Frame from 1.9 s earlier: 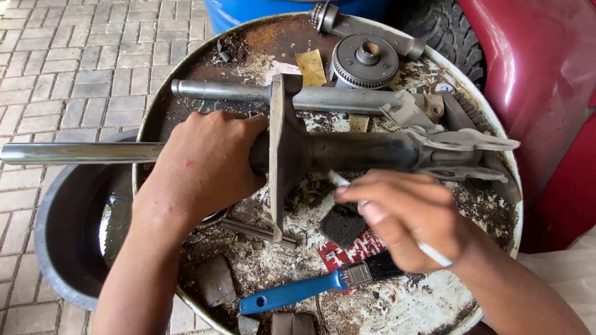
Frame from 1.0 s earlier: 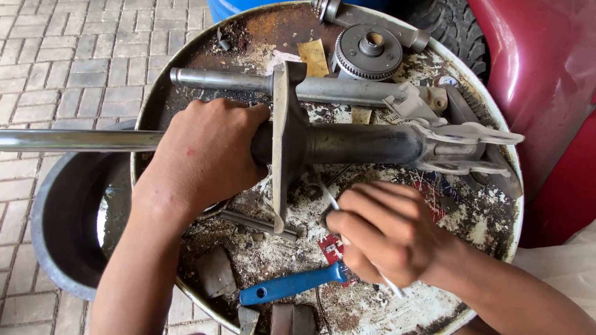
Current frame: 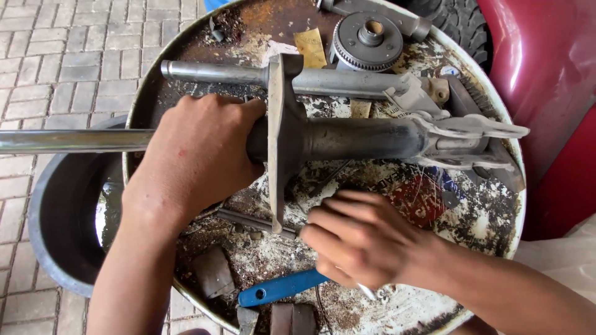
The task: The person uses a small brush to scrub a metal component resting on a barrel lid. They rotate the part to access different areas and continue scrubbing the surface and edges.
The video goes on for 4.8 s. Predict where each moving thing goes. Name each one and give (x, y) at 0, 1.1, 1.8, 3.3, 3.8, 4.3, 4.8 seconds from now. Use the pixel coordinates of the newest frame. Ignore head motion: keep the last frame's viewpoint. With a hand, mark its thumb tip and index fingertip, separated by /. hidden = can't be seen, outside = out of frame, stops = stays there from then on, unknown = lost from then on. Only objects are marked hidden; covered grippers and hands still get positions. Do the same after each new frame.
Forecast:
small white-handled brush: (340, 259) (359, 244) (362, 241) (368, 225) (374, 215) (361, 218) (351, 226)
left hand: (234, 144)/(238, 140) (242, 142)/(239, 144) (236, 145)/(240, 144) (262, 143)/(248, 137) (251, 141)/(246, 128) (256, 144)/(243, 123) (248, 145)/(247, 124)
right hand: (316, 246)/(319, 247) (350, 234)/(338, 236) (346, 232)/(338, 236) (357, 219)/(340, 222) (365, 205)/(342, 205) (347, 206)/(335, 212) (337, 236)/(323, 223)

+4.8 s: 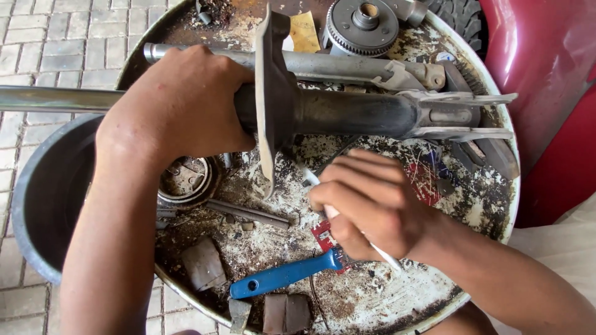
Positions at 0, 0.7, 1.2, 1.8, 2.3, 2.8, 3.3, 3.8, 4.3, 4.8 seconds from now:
small white-handled brush: (346, 212) (351, 204) (360, 195) (366, 180) (363, 200) (347, 228) (361, 217) (358, 224) (364, 217) (352, 221)
left hand: (238, 130)/(238, 109) (248, 130)/(236, 108) (241, 128)/(238, 110) (241, 131)/(243, 111) (240, 134)/(230, 115) (246, 132)/(229, 114) (253, 130)/(232, 109) (248, 119)/(222, 115) (243, 122)/(219, 124) (252, 122)/(225, 124)
right hand: (332, 222)/(318, 210) (329, 188)/(327, 200) (345, 180)/(339, 191) (351, 177)/(346, 178) (348, 196)/(336, 198) (317, 216)/(320, 221) (335, 201)/(331, 211) (332, 206)/(333, 221) (335, 203)/(336, 220) (338, 221)/(331, 227)

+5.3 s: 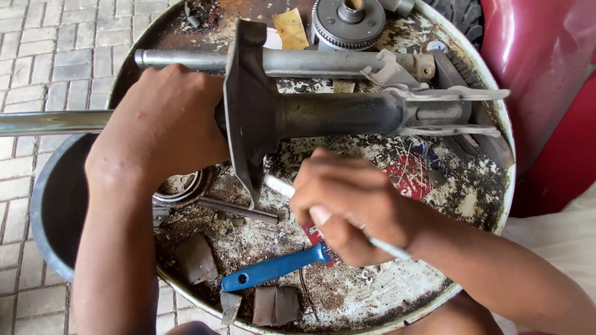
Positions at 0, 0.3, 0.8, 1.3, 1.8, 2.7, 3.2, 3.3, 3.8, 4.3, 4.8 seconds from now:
small white-handled brush: (335, 217) (330, 226) (362, 199) (340, 121) (362, 132) (362, 118) (380, 124) (350, 112) (378, 132) (358, 142) (395, 142)
left hand: (225, 124)/(209, 127) (230, 123)/(201, 133) (233, 128)/(210, 125) (230, 125)/(212, 129) (231, 126)/(215, 127) (225, 130)/(217, 124) (211, 134)/(219, 120) (223, 128)/(221, 120) (237, 134)/(217, 126) (222, 129)/(217, 124) (231, 128)/(220, 122)
right hand: (319, 206)/(311, 228) (315, 213)/(309, 234) (326, 189)/(318, 206) (306, 109)/(309, 98) (322, 126)/(334, 140) (322, 92)/(326, 108) (361, 98)/(350, 125) (332, 83)/(325, 96) (365, 112)/(349, 138) (324, 120)/(337, 140) (373, 148)/(367, 159)

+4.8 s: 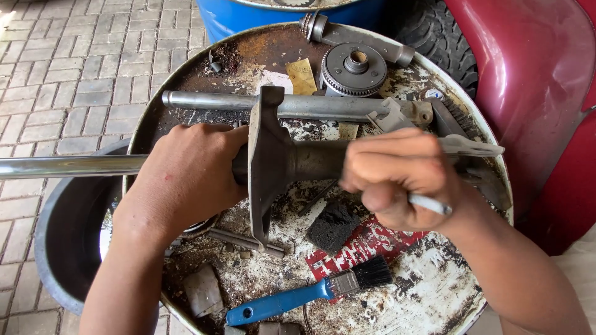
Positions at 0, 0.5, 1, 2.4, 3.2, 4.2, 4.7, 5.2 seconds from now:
small white-handled brush: (396, 193) (424, 154) (388, 182) (423, 136) (418, 145) (409, 162) (429, 149) (406, 163)
left hand: (246, 167)/(237, 160) (235, 169)/(234, 163) (236, 171)/(233, 163) (259, 170)/(231, 167) (248, 170)/(234, 163) (249, 166)/(230, 168) (249, 171)/(229, 169) (244, 170)/(229, 169)
right hand: (377, 200)/(371, 203) (390, 119)/(363, 111) (361, 162)/(335, 148) (412, 94)/(375, 114) (409, 108)/(377, 121) (398, 132)/(377, 136) (424, 112)/(393, 121) (384, 127)/(365, 139)

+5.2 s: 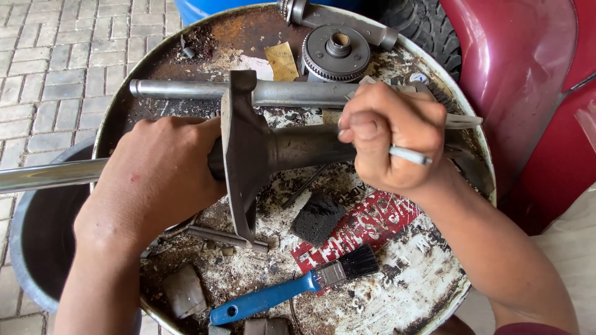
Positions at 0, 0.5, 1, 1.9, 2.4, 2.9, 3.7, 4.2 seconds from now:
black metal shock absorber strut: (275, 150) (274, 150) (273, 144) (250, 154) (283, 145) (262, 153) (249, 164) (244, 162)
small white-handled brush: (389, 150) (396, 100) (452, 112) (445, 191) (462, 193) (470, 186) (460, 170) (441, 170)
left hand: (220, 162)/(205, 162) (224, 159)/(204, 163) (235, 156)/(198, 159) (192, 166)/(176, 165) (292, 232)/(301, 191) (305, 217)/(290, 209) (290, 223)/(302, 213) (285, 212)/(271, 228)
right hand: (365, 112)/(347, 126) (361, 80)/(369, 99) (411, 86)/(413, 97) (416, 181)/(434, 176) (428, 173)/(443, 173) (442, 168)/(453, 176) (434, 153)/(439, 143) (406, 156)/(410, 144)

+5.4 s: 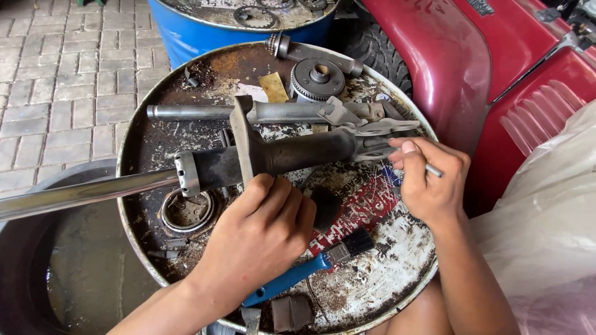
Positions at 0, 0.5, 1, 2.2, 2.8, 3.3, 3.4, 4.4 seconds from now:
small white-handled brush: (414, 160) (401, 164) (405, 165) (415, 167) (401, 160) (389, 171) (391, 172) (410, 156)
left hand: (298, 200)/(284, 212) (308, 215)/(287, 219) (321, 219)/(290, 211) (318, 206)/(284, 214) (313, 203)/(285, 214) (305, 201)/(288, 220) (308, 201)/(290, 217) (297, 211)/(286, 227)
right hand: (407, 145)/(393, 139) (398, 159)/(381, 166) (400, 157)/(383, 166) (410, 159)/(398, 175) (406, 159)/(392, 173) (392, 159)/(383, 174) (390, 161)/(384, 178) (403, 154)/(398, 171)

